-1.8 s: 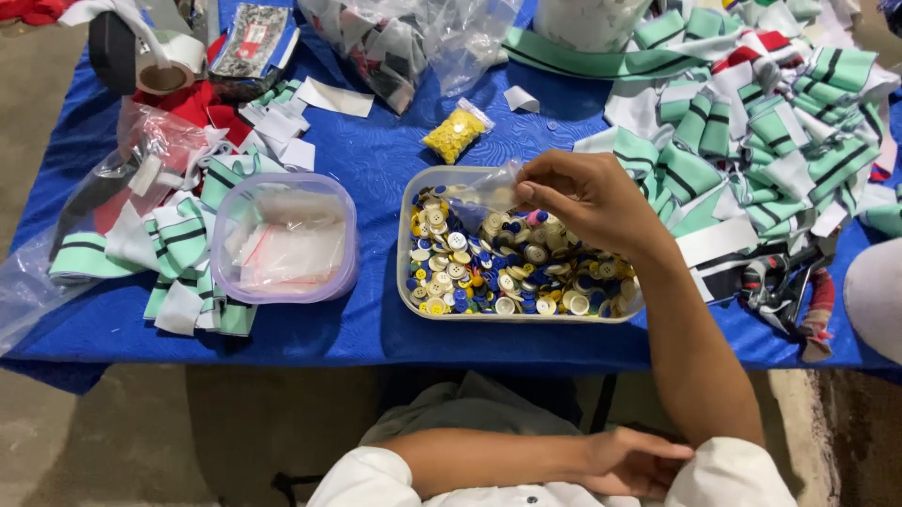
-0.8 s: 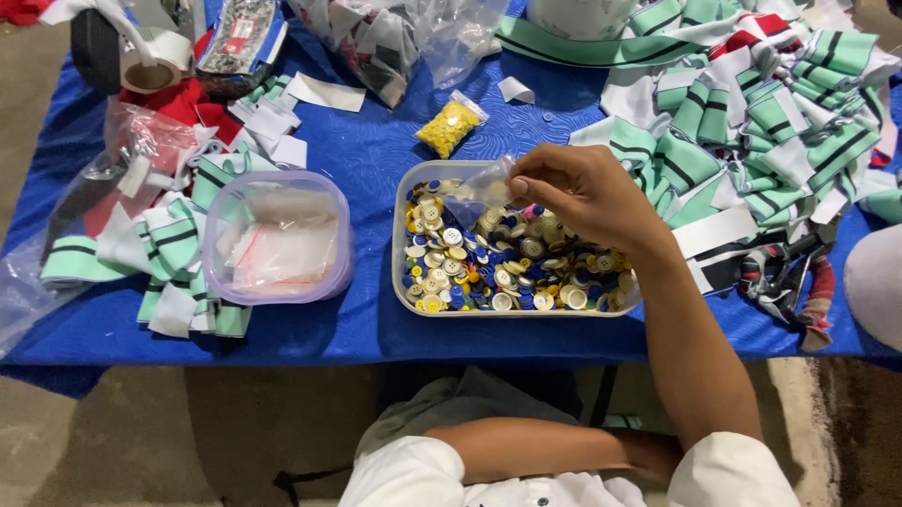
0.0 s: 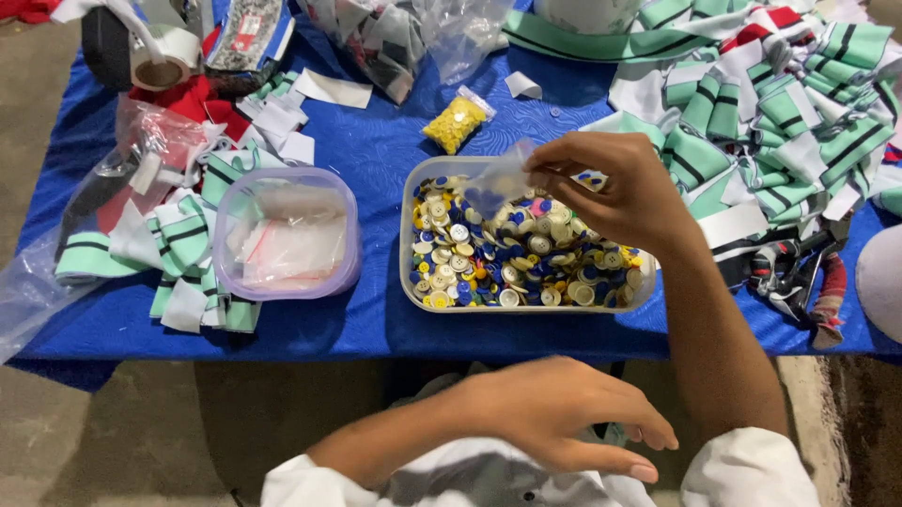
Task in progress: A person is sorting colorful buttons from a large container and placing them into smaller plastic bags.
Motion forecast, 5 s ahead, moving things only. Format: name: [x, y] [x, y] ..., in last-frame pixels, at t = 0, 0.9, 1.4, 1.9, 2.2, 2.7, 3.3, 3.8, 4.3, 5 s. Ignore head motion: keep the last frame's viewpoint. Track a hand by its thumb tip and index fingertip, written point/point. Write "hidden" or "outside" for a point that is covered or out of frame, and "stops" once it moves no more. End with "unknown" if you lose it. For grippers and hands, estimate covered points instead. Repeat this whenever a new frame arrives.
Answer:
small clear zip bag: [499, 180] [482, 142] [497, 145] [501, 153] [499, 152] [499, 152] [500, 153] [503, 161] [507, 167] [504, 157]
left hand: [645, 479]/[669, 448] [523, 142]/[502, 113] [532, 148]/[517, 127] [530, 164]/[516, 131] [527, 164]/[515, 132] [528, 161]/[515, 134] [529, 163]/[517, 136] [534, 174]/[512, 143] [536, 180]/[520, 158] [533, 170]/[514, 149]
right hand: [533, 184]/[526, 168] [533, 227]/[520, 208] [528, 213]/[510, 204] [554, 176]/[519, 174] [550, 197]/[517, 180] [529, 207]/[503, 182] [542, 188]/[516, 171] [547, 152]/[548, 129] [556, 147]/[545, 136] [529, 223]/[511, 214]

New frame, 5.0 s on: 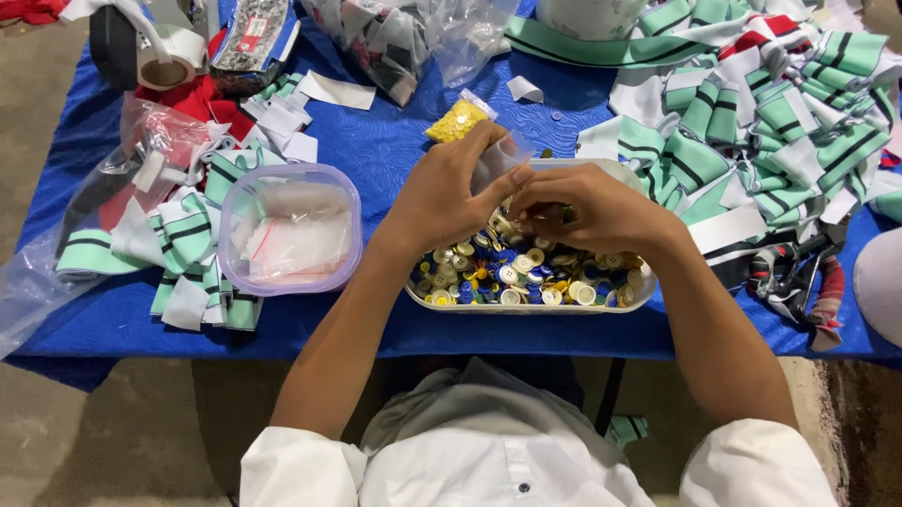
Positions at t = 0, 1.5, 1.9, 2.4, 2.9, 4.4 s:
right hand: [526, 228]/[508, 218] [534, 218]/[510, 198] [529, 225]/[499, 208] [532, 219]/[514, 211] [548, 170]/[536, 162] [532, 231]/[506, 214]

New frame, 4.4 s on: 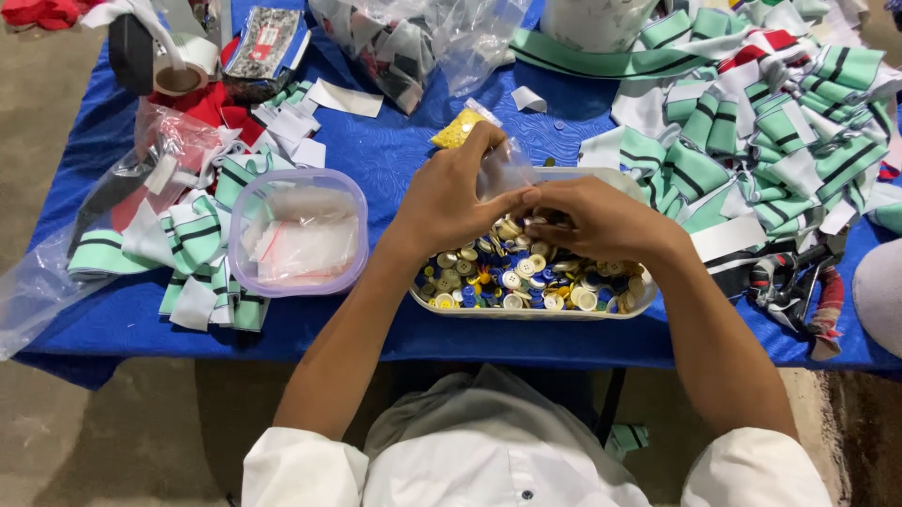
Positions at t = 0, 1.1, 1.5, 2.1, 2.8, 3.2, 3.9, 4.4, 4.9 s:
small clear zip bag: [503, 166] [500, 169] [502, 174] [511, 192] [521, 174] [523, 168] [525, 166] [524, 172] [512, 184]
left hand: [536, 196]/[504, 157] [528, 179]/[505, 159] [531, 186]/[513, 162] [534, 216]/[522, 180] [524, 216]/[537, 146] [524, 207]/[533, 159] [517, 204]/[524, 171] [523, 216]/[507, 199] [536, 221]/[533, 162]
right hand: [535, 236]/[510, 219] [551, 208]/[535, 204] [552, 195]/[535, 182] [549, 186]/[544, 166] [550, 174]/[544, 174] [556, 166]/[550, 167] [561, 164]/[552, 161] [558, 168]/[549, 163] [544, 181]/[533, 181]

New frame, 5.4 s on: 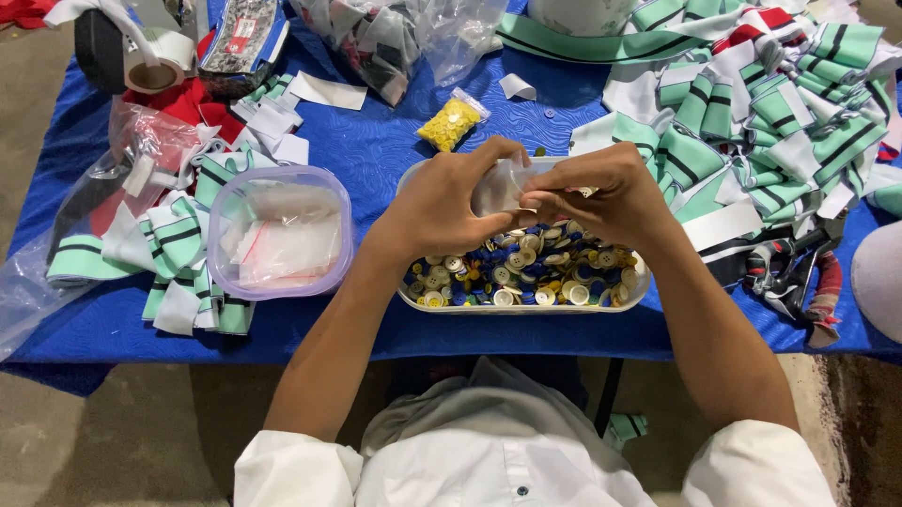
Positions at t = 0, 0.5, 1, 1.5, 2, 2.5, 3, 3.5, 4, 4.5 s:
small clear zip bag: [502, 189] [494, 172] [491, 163] [493, 169] stops
left hand: [524, 224]/[524, 158] [522, 194]/[521, 145] [515, 182]/[523, 131] [519, 181]/[520, 150] [516, 180]/[526, 148] [518, 181]/[519, 146] [520, 187]/[514, 156] stops
right hand: [528, 197]/[518, 199] [530, 176]/[520, 171] [506, 239]/[490, 220] [524, 207]/[514, 201] [532, 181]/[511, 178] [540, 203]/[509, 196] [530, 210]/[515, 202] [527, 231]/[503, 211] [542, 203]/[519, 198] [533, 191]/[518, 183]

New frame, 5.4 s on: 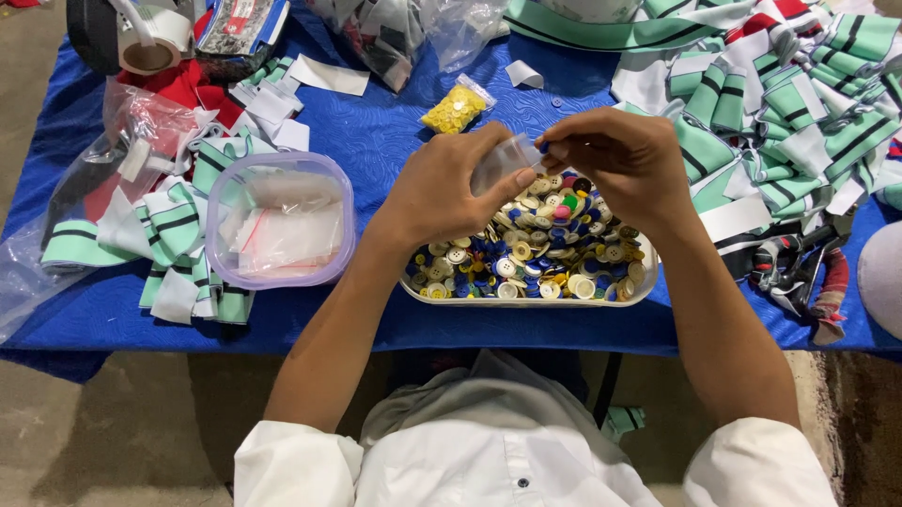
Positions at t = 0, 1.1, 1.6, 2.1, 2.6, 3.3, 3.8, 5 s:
left hand: [532, 178]/[518, 155] [529, 166]/[527, 137] [531, 170]/[524, 142] [529, 171]/[522, 144] [534, 175]/[523, 144] [536, 181]/[526, 149] [538, 181]/[524, 149] [537, 183]/[524, 156]
right hand: [556, 151]/[546, 137] [529, 198]/[521, 199] [528, 291]/[500, 241] [534, 211]/[511, 204] [534, 215]/[511, 199] [533, 193]/[526, 190] [536, 181]/[530, 181] [550, 152]/[540, 144]

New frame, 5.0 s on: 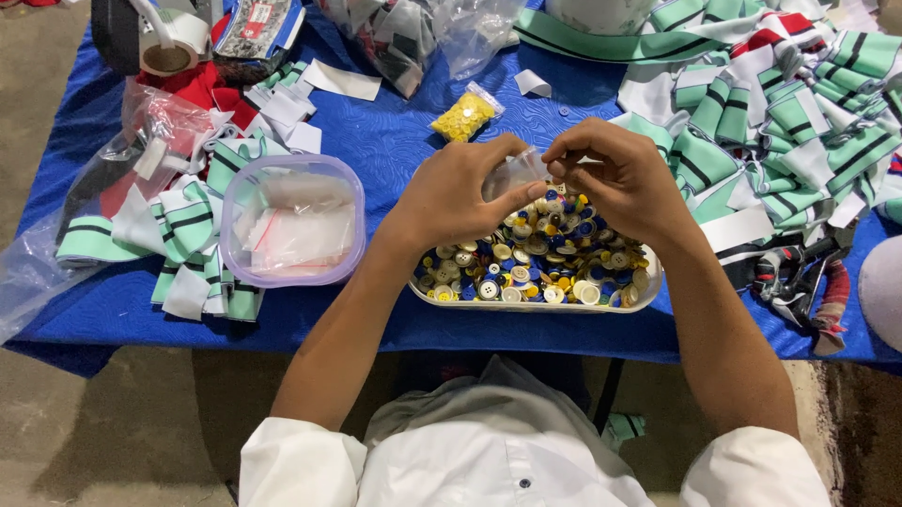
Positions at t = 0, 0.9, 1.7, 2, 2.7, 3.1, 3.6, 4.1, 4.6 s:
small clear zip bag: [514, 175] [514, 162] [512, 160] [508, 156] [503, 148] stops
left hand: [546, 189]/[533, 163] [540, 174]/[527, 149] [543, 178]/[524, 148] [539, 168]/[526, 146] [536, 160]/[520, 140] stops
right hand: [558, 159]/[549, 151] [591, 152]/[562, 130] [551, 188]/[526, 185] [519, 265]/[503, 251] [474, 302]/[458, 263] [509, 289]/[478, 263] [536, 228]/[515, 212] [542, 216]/[513, 199] [538, 217]/[510, 194]

